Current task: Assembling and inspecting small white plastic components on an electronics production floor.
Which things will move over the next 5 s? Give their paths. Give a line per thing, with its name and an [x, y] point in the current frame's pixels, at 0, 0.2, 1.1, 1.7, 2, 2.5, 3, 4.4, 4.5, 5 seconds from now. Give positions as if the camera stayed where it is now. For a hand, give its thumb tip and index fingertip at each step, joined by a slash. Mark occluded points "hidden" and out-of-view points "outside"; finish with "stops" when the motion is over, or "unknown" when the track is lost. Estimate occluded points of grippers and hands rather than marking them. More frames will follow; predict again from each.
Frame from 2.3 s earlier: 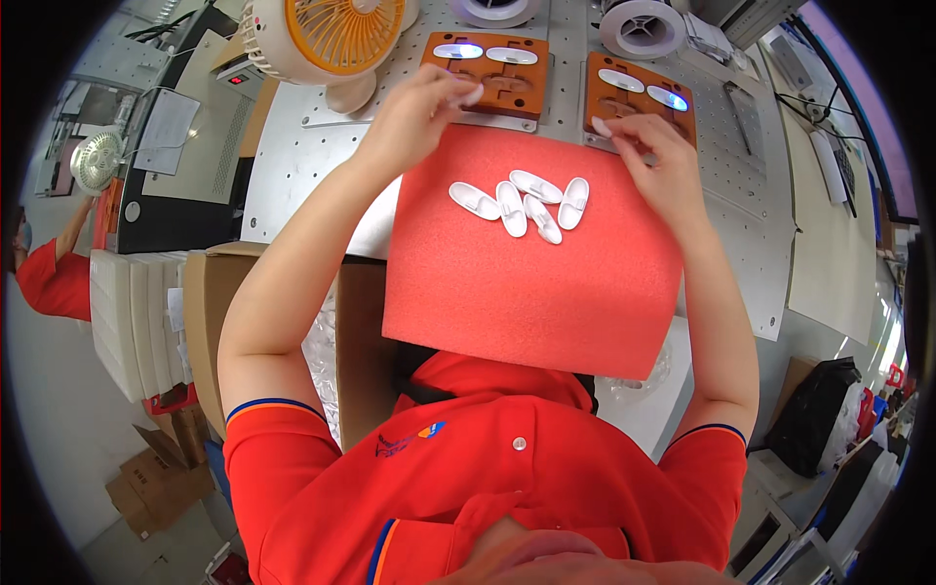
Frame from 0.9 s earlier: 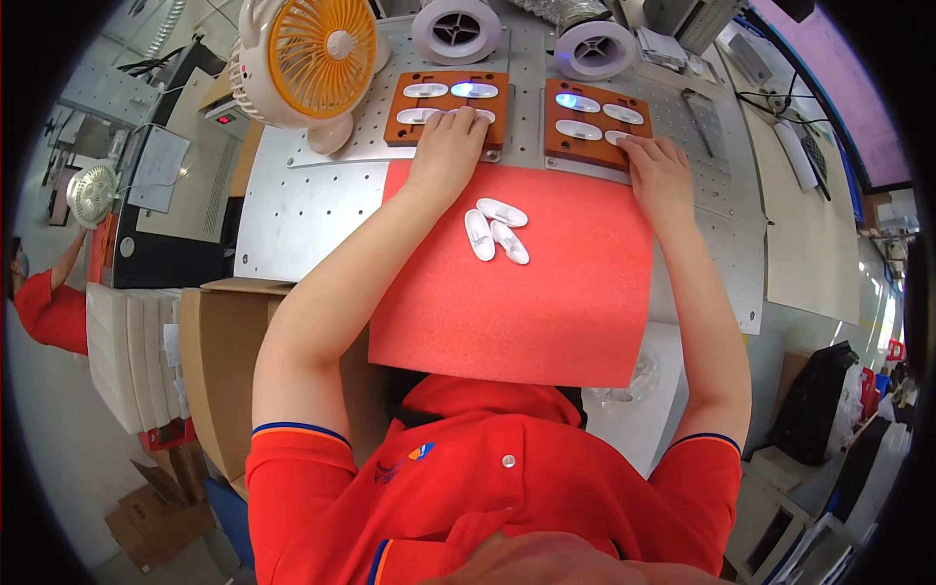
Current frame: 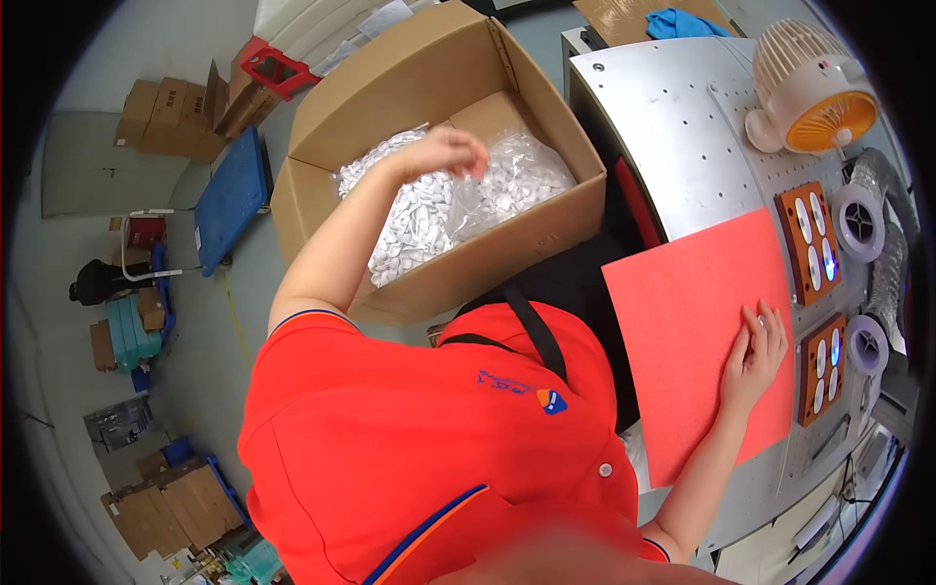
pile of white plastic shells: hidden hidden hidden hidden [489, 170] [484, 116] [757, 339] [754, 313] [754, 312] [761, 314]
left hand: [478, 152]/[491, 152] [495, 191]/[503, 176] [523, 225]/[547, 202] [512, 221]/[530, 198] [500, 192]/[507, 167] [505, 135]/[509, 104] [734, 338]/[770, 343] [750, 328]/[777, 312] [752, 326]/[777, 311] [762, 311]/[790, 296]
right hand: [750, 330]/[749, 311] [751, 329]/[750, 311] [749, 349]/[746, 332] [750, 339]/[747, 321] [747, 342]/[745, 324] [750, 330]/[747, 312] [756, 362]/[805, 345] [783, 312]/[800, 296] [784, 310]/[801, 296] [763, 328]/[791, 315]

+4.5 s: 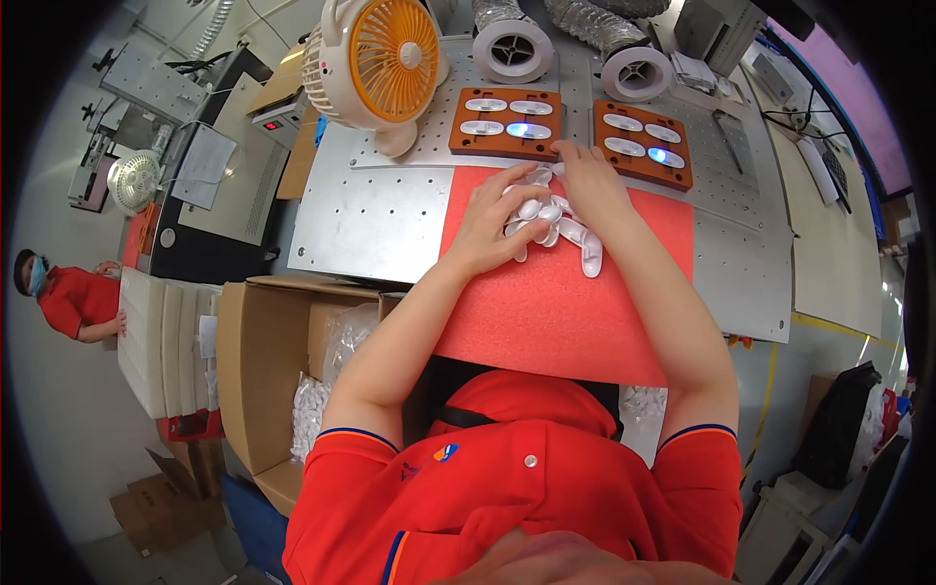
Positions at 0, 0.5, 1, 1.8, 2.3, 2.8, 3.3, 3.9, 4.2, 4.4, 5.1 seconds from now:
white oval plastic shell: [481, 127] [481, 127] [481, 127] [481, 127] [481, 127] [486, 98] hidden hidden hidden hidden hidden
white oval plastic shell: [623, 123] [623, 123] [623, 123] [623, 123] [623, 123] [610, 113] [645, 126] hidden hidden hidden hidden
white oval plastic shell: [624, 146] [624, 146] [624, 146] [624, 146] [624, 146] [610, 120] [644, 130] hidden hidden hidden hidden
handful of white plastic shells: hidden hidden hidden hidden hidden hidden hidden [659, 168] [738, 282] [736, 355] hidden
left hand: [546, 229]/[545, 194] [535, 213]/[536, 174] [537, 218]/[540, 179] [535, 217]/[540, 187] [490, 168]/[499, 157] [475, 113]/[489, 103] [519, 117]/[529, 101] [621, 157]/[609, 133] [733, 321]/[753, 264] [738, 398]/[768, 349] [483, 209]/[493, 189]
right hand: [565, 175]/[559, 150] [550, 220]/[554, 179] [542, 230]/[552, 186] [551, 225]/[553, 193] [599, 188]/[592, 172] [626, 130]/[617, 117] [664, 140]/[655, 125] [672, 159]/[668, 151] [746, 284]/[734, 260] [749, 361]/[748, 336] [742, 372]/[746, 366]

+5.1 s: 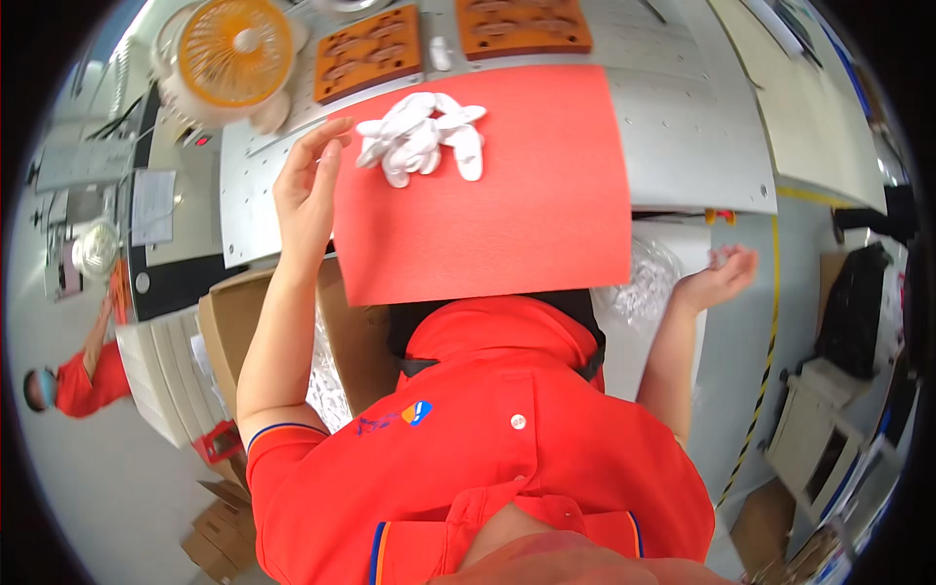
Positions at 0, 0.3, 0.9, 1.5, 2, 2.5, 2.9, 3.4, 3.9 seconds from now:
white oval plastic shell: [440, 54] [440, 54] [451, 41] [666, 281] [631, 288] hidden hidden hidden hidden
clear plastic bag of parts: [641, 282] [641, 282] [641, 282] [641, 282] [641, 282] [645, 282] [654, 285] [644, 292] [629, 301]
left hand: [343, 145]/[351, 121] [354, 127]/[357, 111] [386, 125]/[391, 116] [363, 120]/[368, 110] [348, 122]/[352, 111] [345, 123]/[348, 113] [348, 125]/[353, 116] [374, 126]/[379, 114] [390, 111]/[398, 97]
right hand: [733, 256]/[738, 248] [493, 60]/[490, 43] [466, 57]/[462, 32] [673, 271]/[668, 260] [631, 292]/[637, 282] [590, 287]/[593, 273] [612, 296]/[603, 277] [686, 277]/[685, 266] [521, 158]/[489, 164]

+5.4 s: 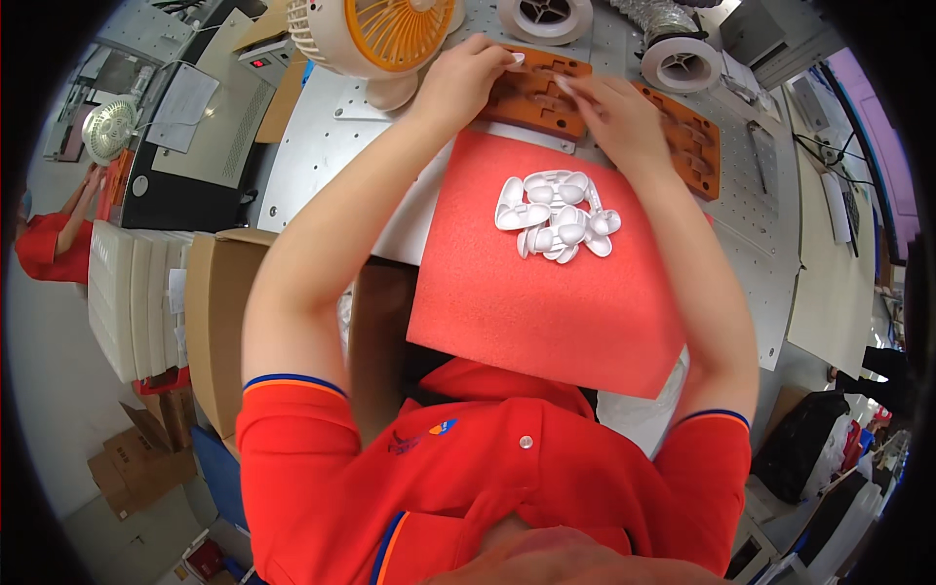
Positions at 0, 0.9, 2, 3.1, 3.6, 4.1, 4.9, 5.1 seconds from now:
white oval plastic shell: hidden [504, 181] [511, 174] [660, 114] stops
white oval plastic shell: hidden hidden [556, 166] [698, 134] stops
white oval plastic shell: hidden [511, 228] [511, 228] [511, 228] [492, 215] [510, 89] [500, 90] [500, 90]
white oval plastic shell: hidden hidden hidden [635, 240] [652, 221] [647, 131] [657, 140] [657, 140]
white oval plastic shell: hidden hidden hidden hidden hidden [594, 190] [609, 196] [612, 196]
left hand: [507, 73]/[504, 69] [473, 189]/[483, 183] [507, 181]/[506, 162] [503, 184]/[471, 195] [479, 211]/[477, 203] [476, 110]/[509, 88] [611, 208]/[590, 198] [617, 221]/[598, 205]
right hand: [583, 100]/[576, 86] [562, 205]/[544, 181] [562, 183]/[561, 157] [638, 232]/[649, 229] [653, 230]/[655, 220] [661, 158]/[648, 134] [624, 207]/[624, 195] [624, 209]/[624, 195]

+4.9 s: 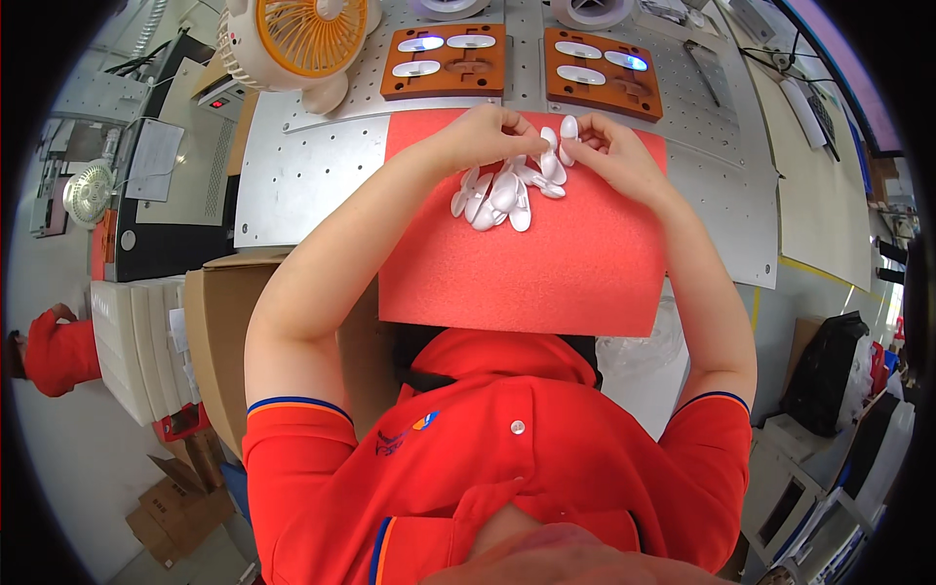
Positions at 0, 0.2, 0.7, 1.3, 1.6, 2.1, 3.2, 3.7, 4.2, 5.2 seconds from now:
pile of white plastic shells: [507, 187] [507, 187] [507, 187] [507, 187] [511, 192] [516, 155] [508, 150] [497, 161] [492, 158] [485, 157]
white oval plastic shell: [547, 140] [550, 139] [483, 125] [480, 66] [467, 66] stops
white oval plastic shell: [569, 135] [564, 131] [609, 131] [619, 84] [629, 85] stops
left hand: [549, 151]/[531, 149] [559, 161]/[541, 153] [476, 133]/[479, 117] [466, 94]/[482, 67] [513, 221]/[523, 153] [475, 145]/[490, 115] [494, 151]/[492, 112] [496, 169]/[497, 128] [487, 163]/[494, 123] [485, 158]/[491, 129]
right hand: [564, 147]/[565, 137] [565, 149]/[564, 137] [607, 143]/[611, 133] [641, 110]/[622, 82] [539, 168]/[527, 137] [581, 147]/[559, 110] [523, 156]/[517, 130] [516, 159]/[508, 135] [510, 156]/[505, 141] [506, 155]/[500, 146]

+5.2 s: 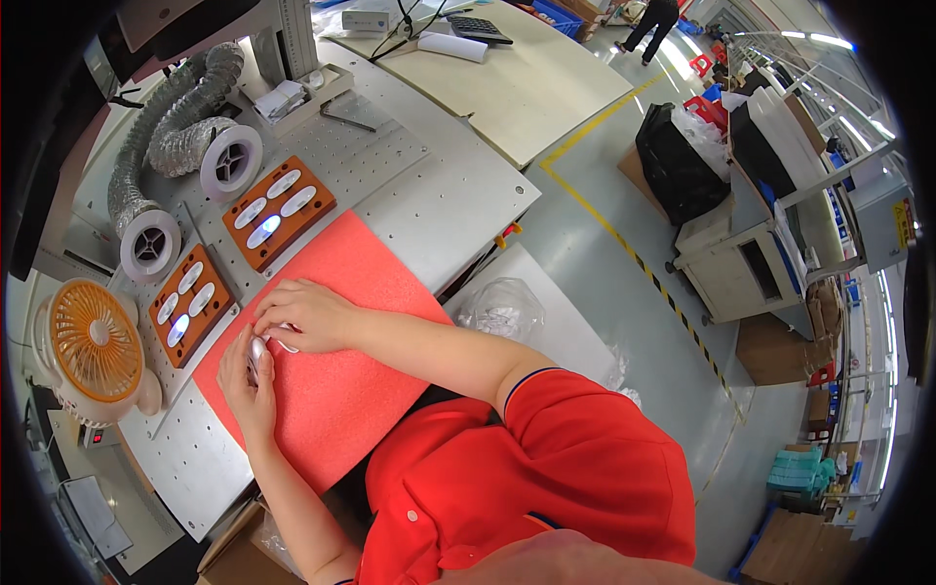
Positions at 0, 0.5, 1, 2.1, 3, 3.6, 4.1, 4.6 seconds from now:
white oval plastic shell: [190, 278] [190, 278] [190, 278] [190, 278] [190, 278] [190, 278] [190, 278] [210, 281]
white oval plastic shell: [250, 214] [250, 214] [250, 214] [250, 214] [250, 214] [251, 232] [252, 248] [296, 201]
white oval plastic shell: [263, 231] [263, 231] [263, 231] [263, 231] [263, 231] [257, 241] [253, 250] [299, 205]
left hand: [264, 351]/[250, 327] [263, 351]/[250, 328] [264, 352]/[251, 328] [270, 350]/[256, 326] [227, 353]/[221, 334] [170, 311]/[172, 293] [173, 319]/[161, 314] [201, 297]/[203, 275]
right hand: [273, 336]/[266, 333] [272, 336]/[264, 333] [272, 337]/[264, 333] [282, 333]/[270, 328] [281, 303]/[272, 299] [248, 222]/[246, 216] [269, 243]/[255, 238] [316, 186]/[297, 184]

